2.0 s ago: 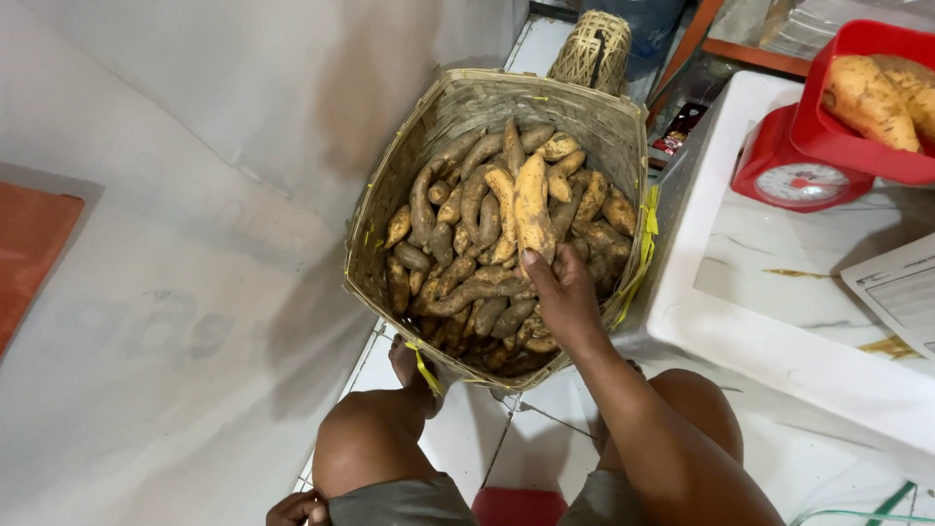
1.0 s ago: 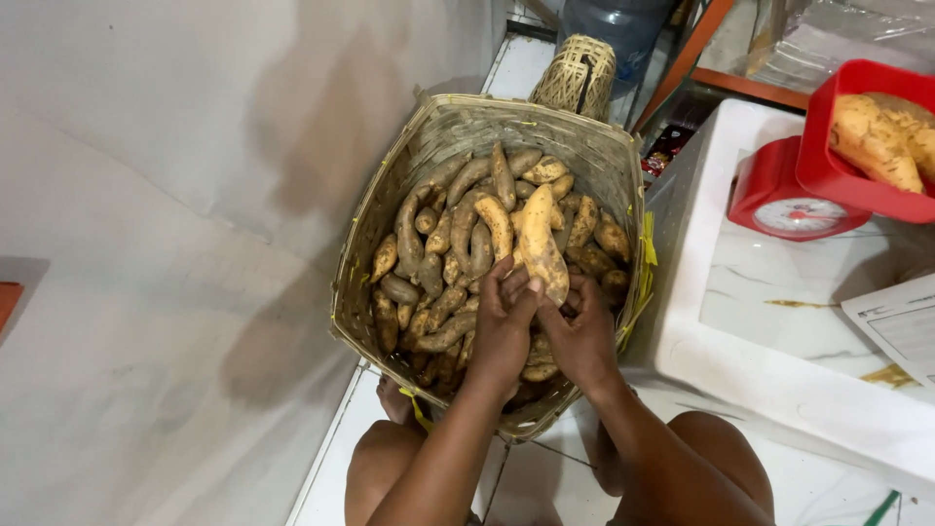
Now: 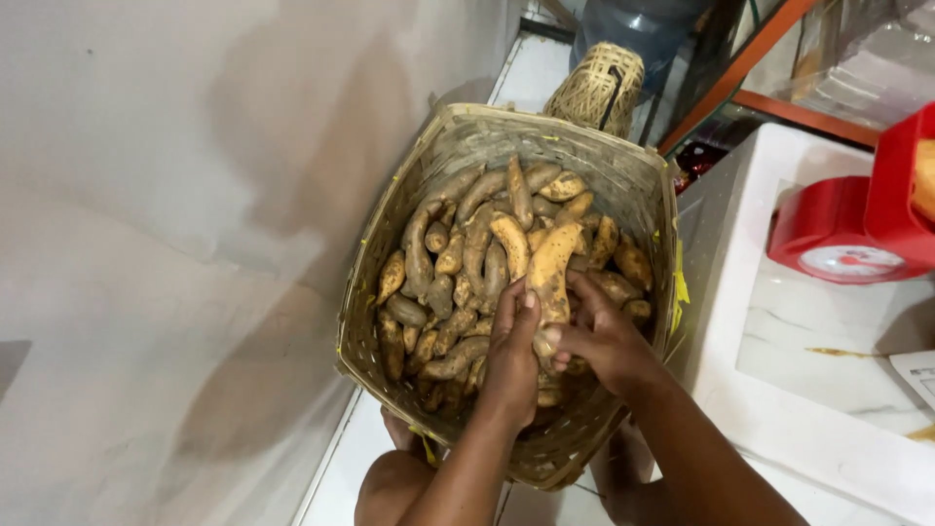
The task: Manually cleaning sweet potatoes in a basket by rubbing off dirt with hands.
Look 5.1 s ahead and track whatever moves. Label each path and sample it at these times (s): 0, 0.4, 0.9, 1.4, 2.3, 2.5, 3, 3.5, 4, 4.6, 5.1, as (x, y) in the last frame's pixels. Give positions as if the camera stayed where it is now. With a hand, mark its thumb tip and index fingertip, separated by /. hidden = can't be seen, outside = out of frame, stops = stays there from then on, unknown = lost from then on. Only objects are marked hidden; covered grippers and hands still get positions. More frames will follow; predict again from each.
long curved orange sweet potato: (549, 283) (557, 299) (556, 301) (574, 310) (575, 319) (562, 294) (596, 314) (574, 307) (579, 313) (581, 329) (559, 320)
left hand: (524, 293)/(537, 280) (534, 302)/(546, 291) (536, 302)/(551, 293) (555, 313)/(566, 302) (557, 315)/(566, 302) (564, 319)/(550, 280) (603, 348)/(576, 317) (574, 316)/(574, 315) (586, 338)/(575, 319) (554, 317)/(590, 339) (539, 311)/(580, 338)
right hand: (556, 329)/(555, 270) (566, 293)/(561, 280) (552, 300)/(550, 290) (572, 275)/(541, 294) (591, 256)/(551, 306) (564, 284)/(539, 290) (622, 248)/(582, 278) (580, 272)/(550, 284) (588, 277)/(566, 297) (613, 269)/(553, 306) (565, 297)/(544, 302)

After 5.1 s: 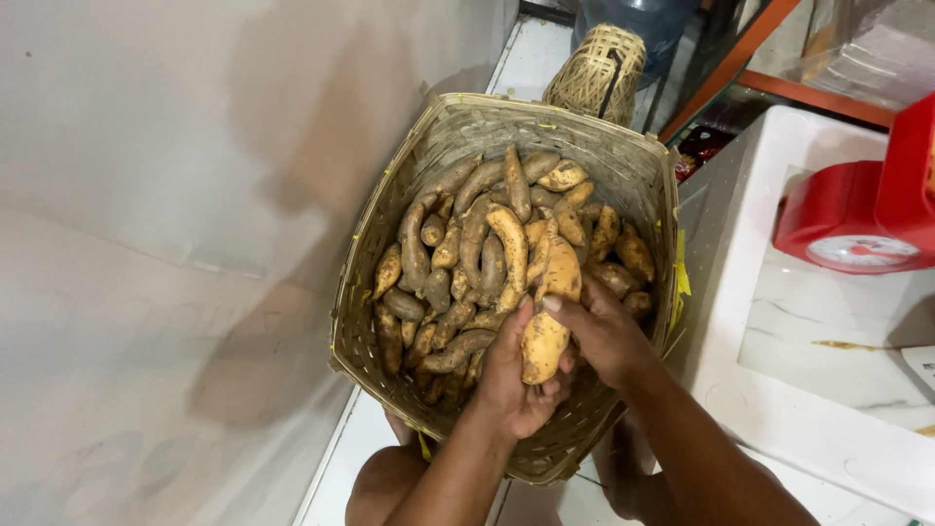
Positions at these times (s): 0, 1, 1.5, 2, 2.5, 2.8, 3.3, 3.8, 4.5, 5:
long curved orange sweet potato: (554, 308) (578, 309) (588, 313) (578, 302) (566, 300) (554, 299) (556, 302) (546, 301) stops
left hand: (534, 299)/(576, 327) (557, 312)/(574, 311) (575, 318)/(592, 326) (591, 335)/(572, 305) (592, 335)/(560, 330) (587, 341)/(554, 313) (584, 336)/(552, 313) (580, 333)/(543, 309) stops
right hand: (560, 285)/(539, 291) (552, 292)/(547, 292) (572, 273)/(561, 285) (571, 270)/(556, 284) (584, 258)/(556, 280) (572, 267)/(566, 273) (568, 272)/(561, 269) (552, 292)/(542, 259) (592, 259)/(579, 239) (559, 292)/(561, 237)

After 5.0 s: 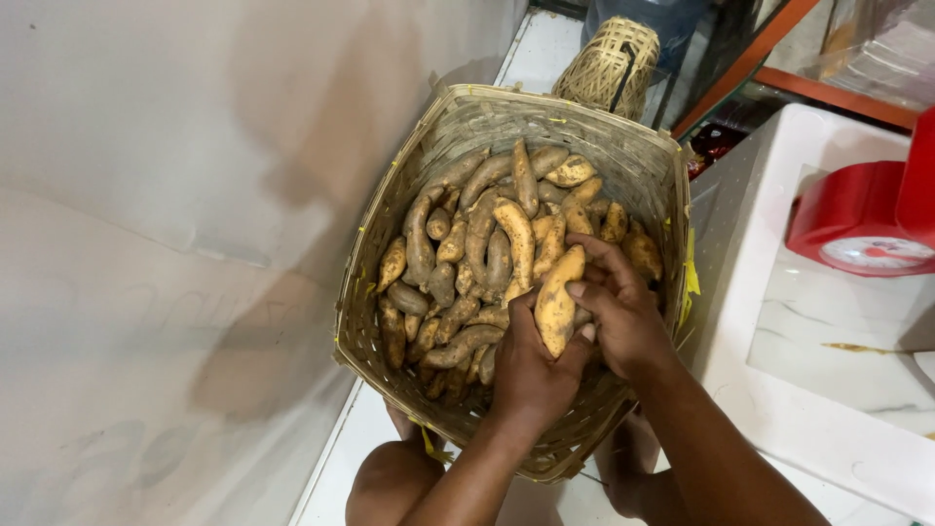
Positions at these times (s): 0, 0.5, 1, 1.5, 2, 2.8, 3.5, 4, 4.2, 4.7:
long curved orange sweet potato: (557, 300) (558, 298) (554, 299) (558, 304) (559, 305) (557, 306) (550, 298) (549, 294) (550, 292) (565, 317)
left hand: (588, 333)/(548, 305) (590, 333)/(550, 304) (585, 333)/(548, 304) (586, 333)/(549, 307) (588, 336)/(549, 298) (578, 343)/(547, 300) (584, 331)/(542, 301) (585, 325)/(545, 302) (573, 312)/(553, 308) (551, 303)/(574, 296)
right hand: (569, 291)/(572, 235) (581, 277)/(574, 236) (575, 288)/(575, 238) (578, 283)/(573, 240) (576, 285)/(574, 242) (574, 287)/(571, 253) (606, 266)/(592, 248) (579, 264)/(581, 270) (587, 254)/(571, 253) (578, 272)/(562, 281)

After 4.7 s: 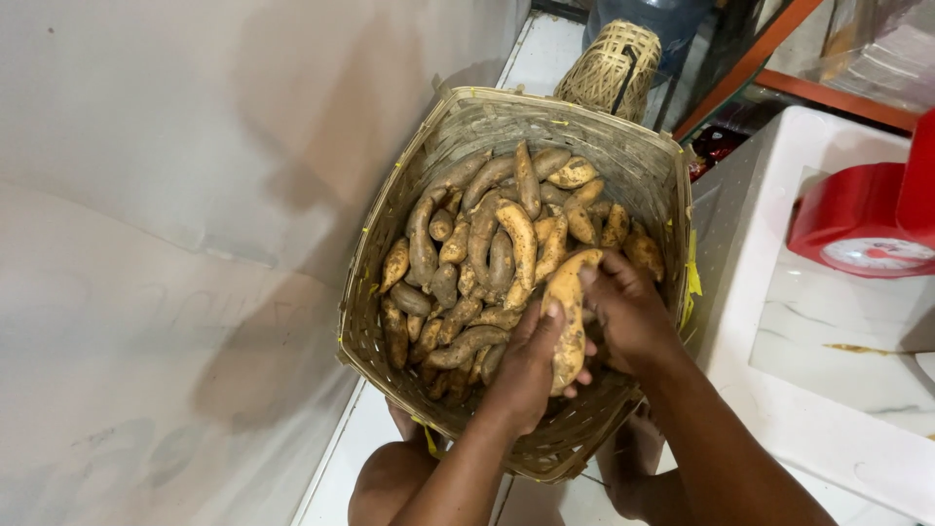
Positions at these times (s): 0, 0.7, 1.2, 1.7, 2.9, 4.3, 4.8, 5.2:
long curved orange sweet potato: (567, 319) (572, 327) (574, 309) (579, 307) (572, 312) (588, 306) (581, 319) (560, 331)
left hand: (553, 305)/(576, 298) (538, 302)/(578, 327) (566, 314)/(576, 317) (557, 310)/(576, 330) (549, 312)/(568, 308) (574, 322)/(584, 312) (565, 320)/(578, 309) (546, 309)/(584, 337)
right hand: (580, 274)/(564, 283) (580, 285)/(563, 310) (579, 265)/(545, 289) (559, 287)/(544, 298) (569, 278)/(547, 282) (601, 258)/(560, 291) (582, 265)/(550, 296) (556, 293)/(550, 284)

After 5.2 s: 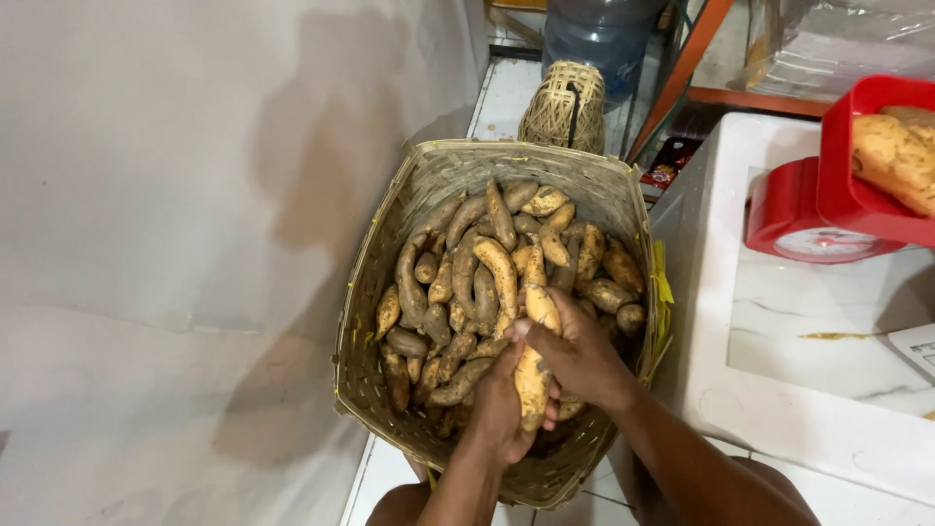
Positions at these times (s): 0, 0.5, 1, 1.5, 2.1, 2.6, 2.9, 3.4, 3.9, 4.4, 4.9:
long curved orange sweet potato: (535, 355) (529, 346) (530, 348) (544, 343) (541, 327) (550, 341) (546, 340) (551, 338) (541, 325) (546, 327) (542, 319)
left hand: (520, 335)/(560, 358) (511, 334)/(548, 347) (510, 334)/(548, 345) (514, 331)/(555, 344) (512, 334)/(535, 325) (534, 341)/(558, 337) (514, 337)/(548, 333) (518, 336)/(538, 320) (522, 330)/(536, 313) (528, 337)/(549, 325) (543, 339)/(549, 320)
right hand: (523, 320)/(521, 311) (512, 329)/(517, 294) (512, 332)/(512, 307) (536, 310)/(528, 300) (527, 325)/(523, 297) (551, 294)/(524, 306) (528, 315)/(512, 323) (535, 308)/(516, 325) (535, 314)/(522, 303) (529, 316)/(525, 323) (532, 312)/(523, 272)

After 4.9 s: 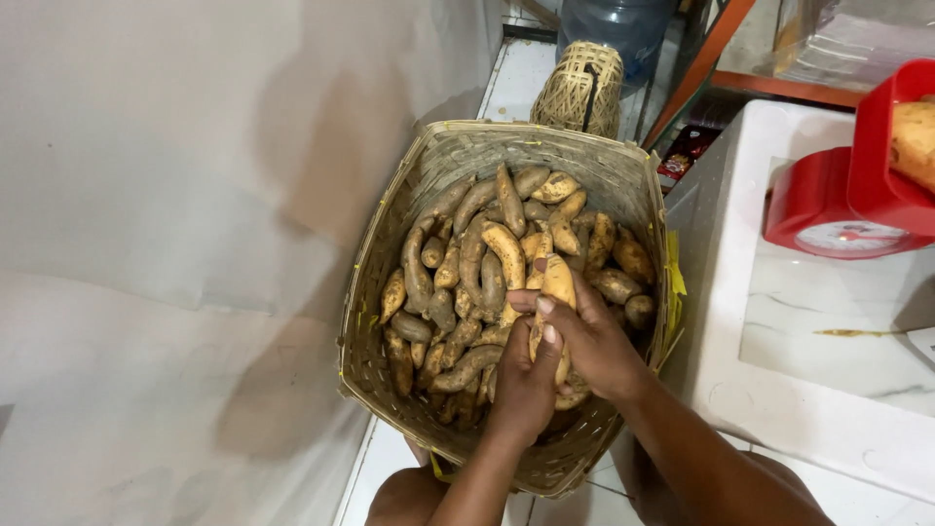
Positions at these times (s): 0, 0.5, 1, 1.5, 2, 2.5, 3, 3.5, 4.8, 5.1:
long curved orange sweet potato: (554, 310) (570, 328) (555, 324) (550, 335) (584, 340) (550, 327) (560, 335) (573, 316) (565, 318) (582, 323)
left hand: (556, 329)/(561, 311) (557, 336)/(569, 340) (538, 325)/(557, 321) (527, 326)/(568, 343) (555, 333)/(583, 327) (518, 324)/(539, 311) (530, 327)/(568, 341) (567, 335)/(567, 330) (533, 329)/(553, 336) (589, 349)/(569, 341)
right hand: (545, 302)/(536, 261) (580, 267)/(531, 294) (543, 300)/(528, 280) (537, 321)/(553, 277) (589, 265)/(564, 301) (533, 318)/(571, 258) (560, 287)/(549, 282) (594, 267)/(558, 306) (540, 308)/(547, 306) (602, 263)/(565, 297)

